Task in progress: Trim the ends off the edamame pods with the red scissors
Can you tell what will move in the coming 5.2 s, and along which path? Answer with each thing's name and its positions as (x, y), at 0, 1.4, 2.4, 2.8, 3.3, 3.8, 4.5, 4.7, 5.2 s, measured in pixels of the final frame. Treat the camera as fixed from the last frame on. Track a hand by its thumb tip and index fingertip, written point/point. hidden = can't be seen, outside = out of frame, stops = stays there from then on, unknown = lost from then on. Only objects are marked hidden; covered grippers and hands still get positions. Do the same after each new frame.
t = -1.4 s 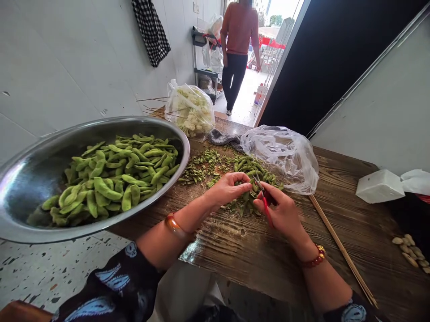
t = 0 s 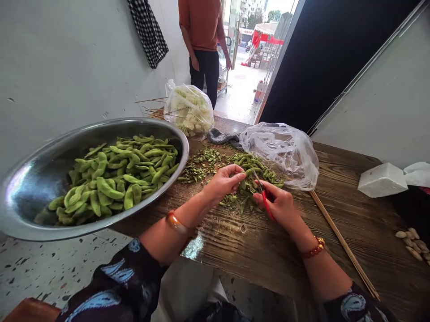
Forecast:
green edamame pod: (242, 175) (230, 172) hidden hidden hidden hidden hidden hidden hidden
green edamame pod: hidden hidden (250, 173) (248, 174) (247, 178) (247, 177) (242, 180) (244, 181) (249, 182)
left hand: (250, 175)/(245, 178) (238, 164)/(232, 169) (247, 176)/(246, 178) (250, 177)/(246, 181) (252, 182)/(254, 181) (249, 180)/(252, 176) (251, 184)/(252, 181) (253, 186)/(251, 187) (253, 182)/(250, 188)

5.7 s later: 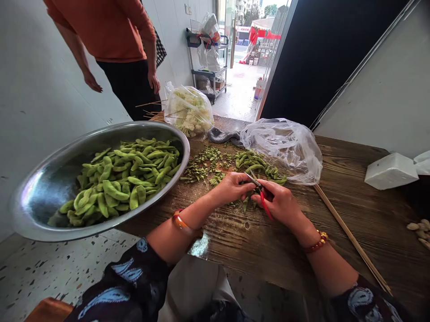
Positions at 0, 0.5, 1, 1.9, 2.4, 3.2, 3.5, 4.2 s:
red scissors: (261, 192) (263, 194) (264, 190) (265, 190) (273, 182) (321, 172) (316, 173) (324, 167)
green edamame pod: (251, 182) (251, 179) (243, 173) (251, 178) (240, 169) hidden hidden hidden
left hand: (260, 187)/(259, 188) (256, 182)/(253, 183) (248, 170)/(241, 171) (254, 178)/(252, 179) (243, 166)/(236, 168) (236, 154)/(239, 139) (285, 186)/(285, 170) (258, 156)/(260, 142)
right hand: (253, 197)/(254, 183) (255, 195)/(255, 184) (255, 193)/(257, 179) (255, 193)/(256, 183) (266, 184)/(267, 174) (323, 160)/(309, 164) (319, 160)/(305, 167) (329, 159)/(317, 156)

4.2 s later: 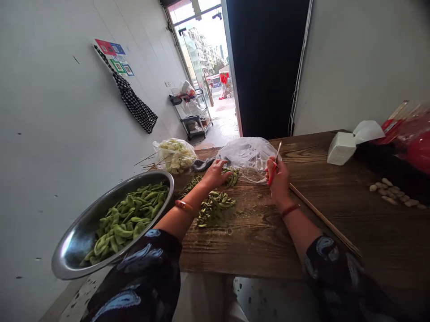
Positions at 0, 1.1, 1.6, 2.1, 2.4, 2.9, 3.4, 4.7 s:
red scissors: (274, 166) (287, 165) (280, 165) (262, 178) (265, 177) (256, 180) (255, 178) (255, 197)
empty translucent plastic bag: (247, 157) (240, 150) (275, 163) (317, 179) (346, 190) stops
small heap of edamame pods: (230, 177) (217, 204) stops
left hand: (230, 173)/(229, 162) (217, 155)/(221, 149) unknown
right hand: (270, 160)/(269, 159) (285, 155)/(280, 161) (278, 157)/(274, 164) (256, 168)/(255, 174) (256, 168)/(259, 175) (248, 177)/(251, 175) (246, 179)/(251, 174) (245, 198)/(254, 188)

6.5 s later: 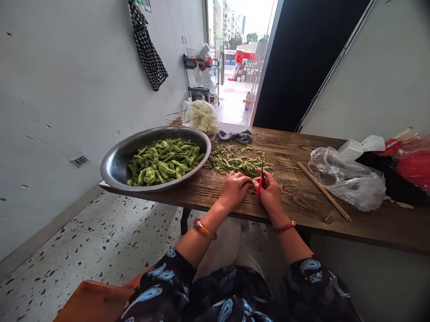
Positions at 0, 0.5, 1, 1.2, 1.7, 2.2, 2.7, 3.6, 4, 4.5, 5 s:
red scissors: (261, 180) (263, 182) (261, 191) (260, 191) (259, 192) (258, 191) (262, 190) (260, 191) (262, 192) (264, 189) (262, 187)
left hand: (249, 183)/(252, 182) (251, 179)/(250, 177) (255, 182)/(255, 183) (255, 182)/(256, 184) (254, 183)/(256, 185) (253, 184)/(254, 185) (244, 175)/(239, 176) (247, 178)/(242, 179) (249, 179)/(245, 182) (242, 172)/(239, 175) (234, 153)/(235, 153)
right hand: (253, 181)/(257, 169) (254, 180)/(258, 171) (253, 193)/(256, 180) (252, 194)/(255, 179) (254, 193)/(255, 180) (254, 193)/(255, 181) (254, 191)/(258, 180) (252, 195)/(256, 181) (254, 193)/(258, 181) (257, 190)/(260, 180) (256, 189)/(260, 179)

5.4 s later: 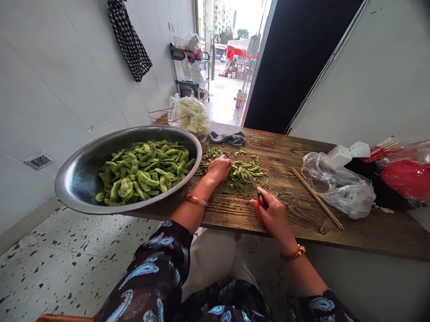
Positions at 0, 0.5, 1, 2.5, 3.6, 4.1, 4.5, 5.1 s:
red scissors: (259, 198) (258, 197) (258, 200) (256, 165) (250, 170) (245, 177) (251, 169) (251, 171)
green edamame pod: hidden hidden hidden (240, 154) (229, 155) (226, 153) (235, 155) (241, 161)
left hand: (231, 168)/(231, 168) (227, 159)/(229, 159) (229, 168)/(228, 167) (235, 157)/(233, 157) (237, 156)/(234, 162) (233, 155)/(231, 162) (239, 157)/(240, 163) (245, 163)/(244, 171)
right hand: (253, 201)/(255, 189) (253, 202)/(256, 190) (252, 203)/(255, 191) (248, 165)/(248, 160) (244, 172)/(244, 164) (241, 179)/(239, 170) (245, 173)/(245, 164) (244, 173)/(244, 166)

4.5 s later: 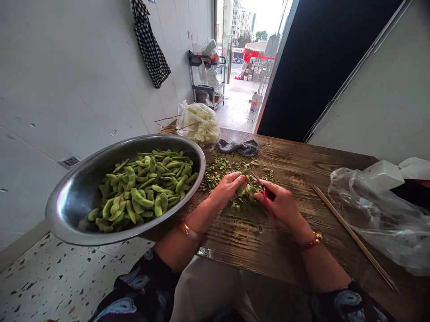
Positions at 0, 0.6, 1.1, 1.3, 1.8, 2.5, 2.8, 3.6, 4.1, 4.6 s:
green edamame pod: (245, 173) (251, 180) (246, 183) (228, 168) hidden hidden hidden hidden hidden hidden
green edamame pod: hidden hidden hidden hidden hidden (237, 177) (239, 178) (246, 185) (245, 186) (236, 177)
left hand: (248, 176)/(250, 183) (255, 184)/(255, 193) (252, 188)/(243, 193) (234, 174)/(234, 175) (233, 186)/(227, 186) (248, 180)/(245, 179) (249, 180)/(251, 182) (258, 189)/(257, 191) (257, 191)/(257, 192) (249, 180)/(248, 179)

